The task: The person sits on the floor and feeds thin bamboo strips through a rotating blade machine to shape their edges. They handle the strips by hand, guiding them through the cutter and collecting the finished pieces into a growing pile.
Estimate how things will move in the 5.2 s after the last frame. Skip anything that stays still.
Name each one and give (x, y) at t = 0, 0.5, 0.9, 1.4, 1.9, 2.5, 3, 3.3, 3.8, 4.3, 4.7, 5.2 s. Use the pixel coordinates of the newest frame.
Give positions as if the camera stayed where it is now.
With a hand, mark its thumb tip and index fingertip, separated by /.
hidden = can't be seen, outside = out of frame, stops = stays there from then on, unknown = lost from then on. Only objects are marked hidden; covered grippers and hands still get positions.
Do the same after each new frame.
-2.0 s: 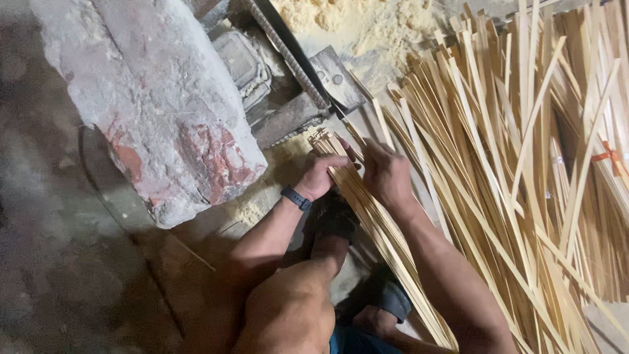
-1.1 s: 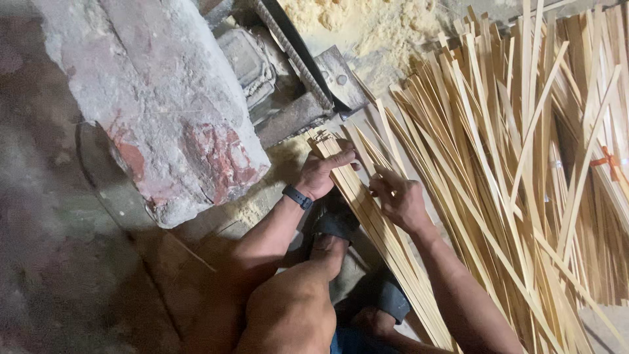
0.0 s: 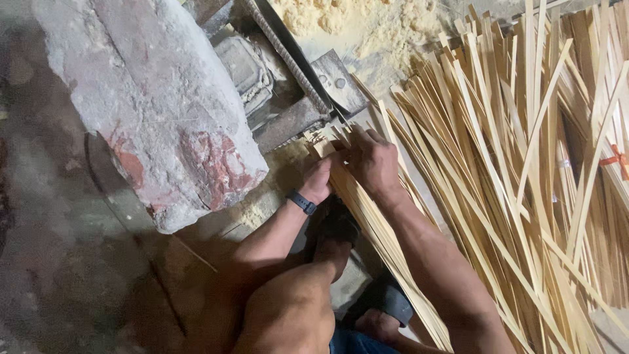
left hand: (336, 150)/(348, 147) (353, 154)/(352, 149) (340, 159)/(351, 158) (342, 158)/(351, 149) (347, 152)/(353, 152) (342, 162)/(340, 166) (348, 152)/(355, 148) (341, 155)/(351, 132) (347, 162)/(346, 160) (335, 146)/(345, 146) (352, 150)/(349, 154) (342, 156)/(346, 154)
right hand: (346, 144)/(349, 135) (379, 176)/(382, 163) (344, 141)/(350, 149) (355, 150)/(359, 152) (393, 164)/(387, 151) (350, 144)/(352, 139) (364, 197)/(373, 173) (364, 192)/(367, 177) (379, 175)/(379, 170) (346, 141)/(346, 132) (380, 183)/(379, 171) (357, 140)/(352, 138)

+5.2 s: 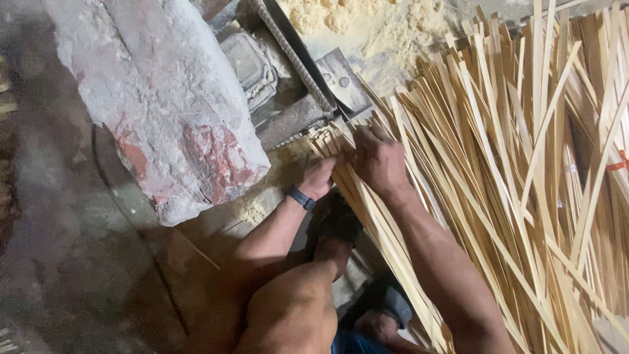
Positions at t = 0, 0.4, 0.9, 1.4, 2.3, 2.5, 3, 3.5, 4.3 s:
right hand: (361, 140)/(356, 138) (379, 181)/(376, 172) (358, 141)/(354, 141) (375, 189)/(373, 177) (370, 150)/(365, 141) (358, 148)/(357, 134) (384, 169)/(382, 163) (378, 155)/(371, 141) (356, 148)/(360, 132)

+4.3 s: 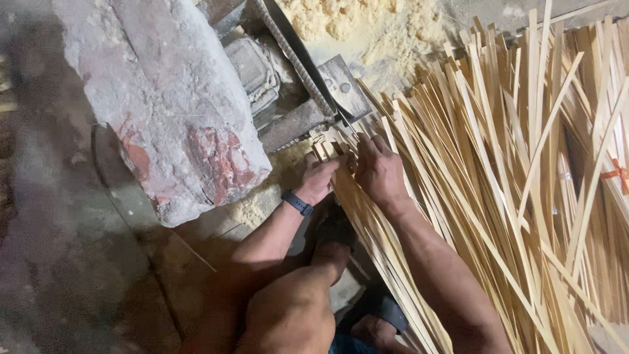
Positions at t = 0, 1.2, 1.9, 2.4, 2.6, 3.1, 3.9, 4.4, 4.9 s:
small bundle of bamboo strips: (381, 246) (386, 249) (391, 252) (381, 246) (381, 249) (389, 256) (379, 245) stops
left hand: (343, 160)/(340, 153) (348, 162)/(349, 160) (354, 160)/(360, 161) (336, 151)/(341, 154) (342, 166)/(347, 167) (360, 169)/(359, 164) (334, 152)/(346, 145) (341, 154)/(343, 151) (342, 169)/(348, 159)
right hand: (355, 154)/(359, 138) (390, 176)/(381, 169) (393, 184)/(396, 168) (375, 159)/(366, 167) (363, 154)/(361, 157) (389, 190)/(394, 174) (359, 150)/(355, 140) (393, 182)/(391, 177) (365, 146)/(361, 147)

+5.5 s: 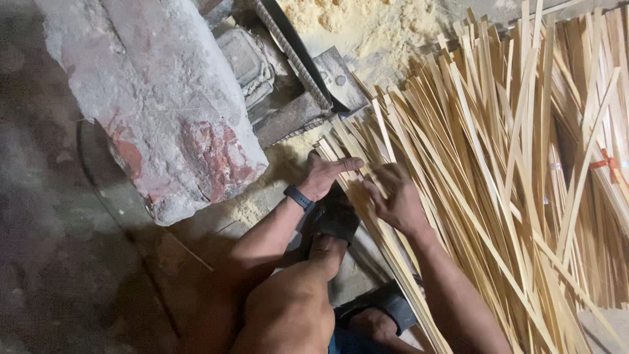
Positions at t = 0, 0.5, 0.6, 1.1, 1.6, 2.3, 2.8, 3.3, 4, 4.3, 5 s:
left hand: (356, 166)/(355, 162) (337, 150)/(345, 146) (336, 148)/(347, 145) (350, 149)/(348, 146) (340, 158)/(345, 148) (356, 146)/(357, 142) (334, 158)/(330, 143) (344, 157)/(346, 144) (330, 155)/(325, 138) (344, 150)/(343, 142) (341, 150)/(343, 146)
right hand: (370, 187)/(371, 170) (356, 143)/(354, 132) (352, 139)/(351, 130) (376, 181)/(379, 166) (364, 147)/(357, 137) (371, 179)/(371, 164) (347, 150)/(350, 139) (372, 183)/(369, 179) (350, 140)/(351, 142) (389, 170)/(391, 153) (359, 144)/(356, 143)

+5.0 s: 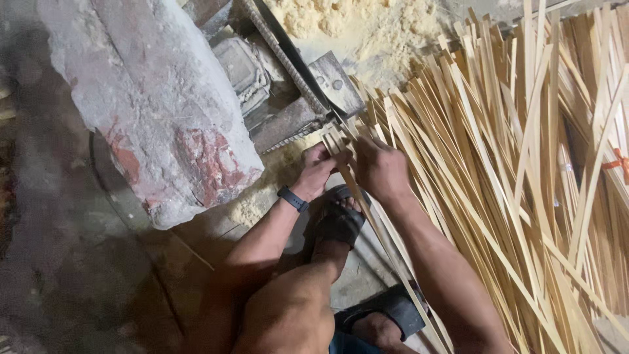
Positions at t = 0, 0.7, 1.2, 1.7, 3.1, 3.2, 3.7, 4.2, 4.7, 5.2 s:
large bunch of loose bamboo strips: (491, 205) (491, 205) (491, 205) (491, 205) (491, 205) (491, 205) (491, 205) (491, 205) (491, 205) (498, 271)
left hand: (343, 153)/(345, 149) (341, 151)/(346, 147) (340, 147)/(343, 143) (347, 163)/(351, 153) (344, 154)/(350, 147) (350, 154)/(357, 147) (350, 141)/(359, 136) (387, 200)/(384, 203) (402, 229)/(400, 219) (520, 263)/(563, 248)
right hand: (360, 147)/(357, 147) (367, 157)/(366, 146) (369, 165)/(370, 153) (366, 159)/(364, 147) (380, 167)/(378, 150) (389, 185)/(391, 167) (353, 154)/(350, 140) (399, 212)/(430, 181) (457, 232)/(471, 195) (425, 301)/(409, 299)

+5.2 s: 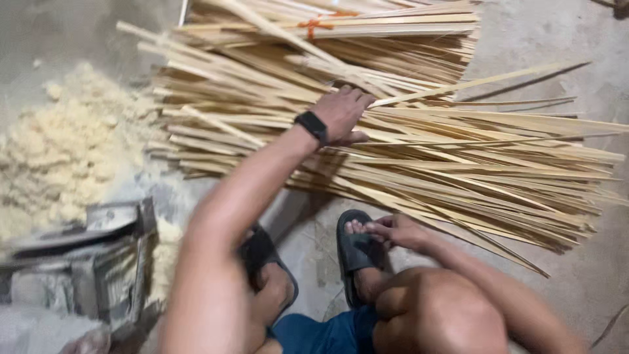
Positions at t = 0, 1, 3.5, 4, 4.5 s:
large bunch of loose bamboo strips: (374, 152) (376, 158) hidden (169, 86) (444, 46)
left hand: (364, 139)/(370, 99) (369, 181)/(365, 140) unknown
right hand: (364, 225)/(365, 232) (419, 165)/(398, 155) unknown

